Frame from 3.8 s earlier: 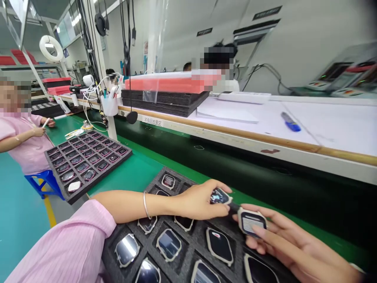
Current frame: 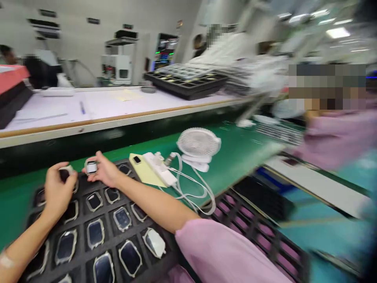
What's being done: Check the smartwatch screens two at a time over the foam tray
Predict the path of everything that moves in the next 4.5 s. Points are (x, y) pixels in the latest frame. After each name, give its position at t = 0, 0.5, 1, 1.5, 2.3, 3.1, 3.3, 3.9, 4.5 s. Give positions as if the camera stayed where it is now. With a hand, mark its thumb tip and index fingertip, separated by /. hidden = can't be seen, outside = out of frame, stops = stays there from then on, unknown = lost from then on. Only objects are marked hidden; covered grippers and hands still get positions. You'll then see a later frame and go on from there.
silver smartwatch body: hidden (70, 178) (77, 180) stops
silver smartwatch body: (91, 167) (88, 175) (89, 176) stops
right hand: (97, 152)/(87, 162) (93, 154)/(84, 168) (92, 156)/(84, 170) (97, 157)/(87, 169) (95, 159)/(85, 170) stops

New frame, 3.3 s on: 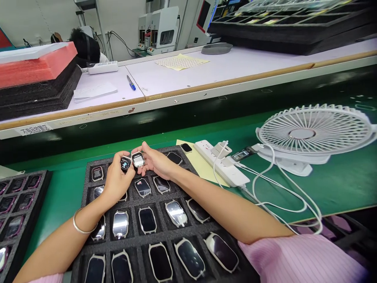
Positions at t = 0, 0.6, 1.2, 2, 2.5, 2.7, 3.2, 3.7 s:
silver smartwatch body: (125, 164) (123, 162) (125, 163) (126, 157) (127, 157) (127, 158) (126, 157) (128, 159)
left hand: (131, 165)/(128, 155) (131, 162)/(126, 153) (132, 164)/(128, 155) (128, 159)/(124, 149) (128, 161)/(125, 150) (129, 160)/(125, 150) (132, 163)/(126, 147) (128, 159)/(127, 151)
right hand: (140, 143)/(132, 154) (138, 141)/(132, 153) (139, 142)/(131, 154) (139, 160)/(136, 148) (140, 160)/(136, 148) (139, 160)/(136, 149) (141, 163)/(136, 148) (138, 158)/(136, 149)

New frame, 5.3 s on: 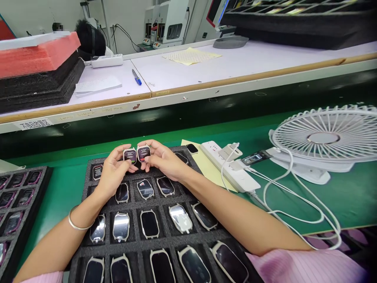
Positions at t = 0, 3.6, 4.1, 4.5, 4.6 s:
silver smartwatch body: (130, 156) hidden hidden hidden (122, 167)
silver smartwatch body: (144, 153) hidden hidden hidden (201, 166)

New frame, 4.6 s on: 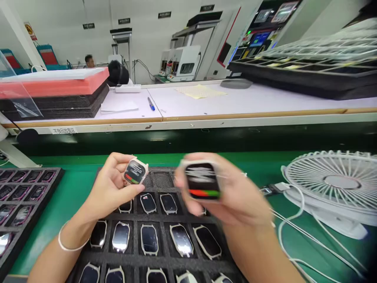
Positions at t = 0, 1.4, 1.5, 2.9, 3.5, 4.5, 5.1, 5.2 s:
silver smartwatch body: (135, 172) (141, 174) (141, 174) (129, 115) hidden (134, 164) (139, 167) (139, 168)
silver smartwatch body: (202, 180) (157, 174) (157, 174) (156, 116) hidden (152, 167) (153, 169) (154, 171)
left hand: (146, 187)/(129, 162) (142, 176)/(140, 165) (143, 175)/(141, 165) (138, 131)/(130, 94) unknown
right hand: (187, 180)/(167, 157) (154, 179)/(151, 166) (153, 177)/(151, 167) (161, 119)/(152, 100) unknown

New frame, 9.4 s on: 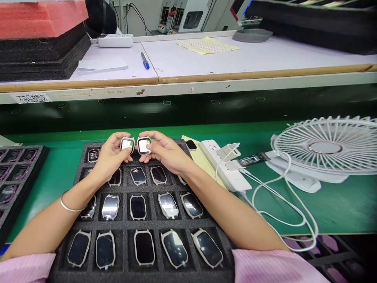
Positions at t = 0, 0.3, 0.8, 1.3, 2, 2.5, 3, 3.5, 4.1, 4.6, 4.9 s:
right hand: (144, 146)/(140, 137) (144, 149)/(140, 137) (144, 143)/(141, 139) (144, 142)/(141, 139) (143, 150)/(140, 139) (143, 146)/(140, 137) (144, 154)/(141, 134) (142, 146)/(142, 139) (143, 155)/(142, 136) (143, 142)/(143, 139) (143, 141)/(142, 140)

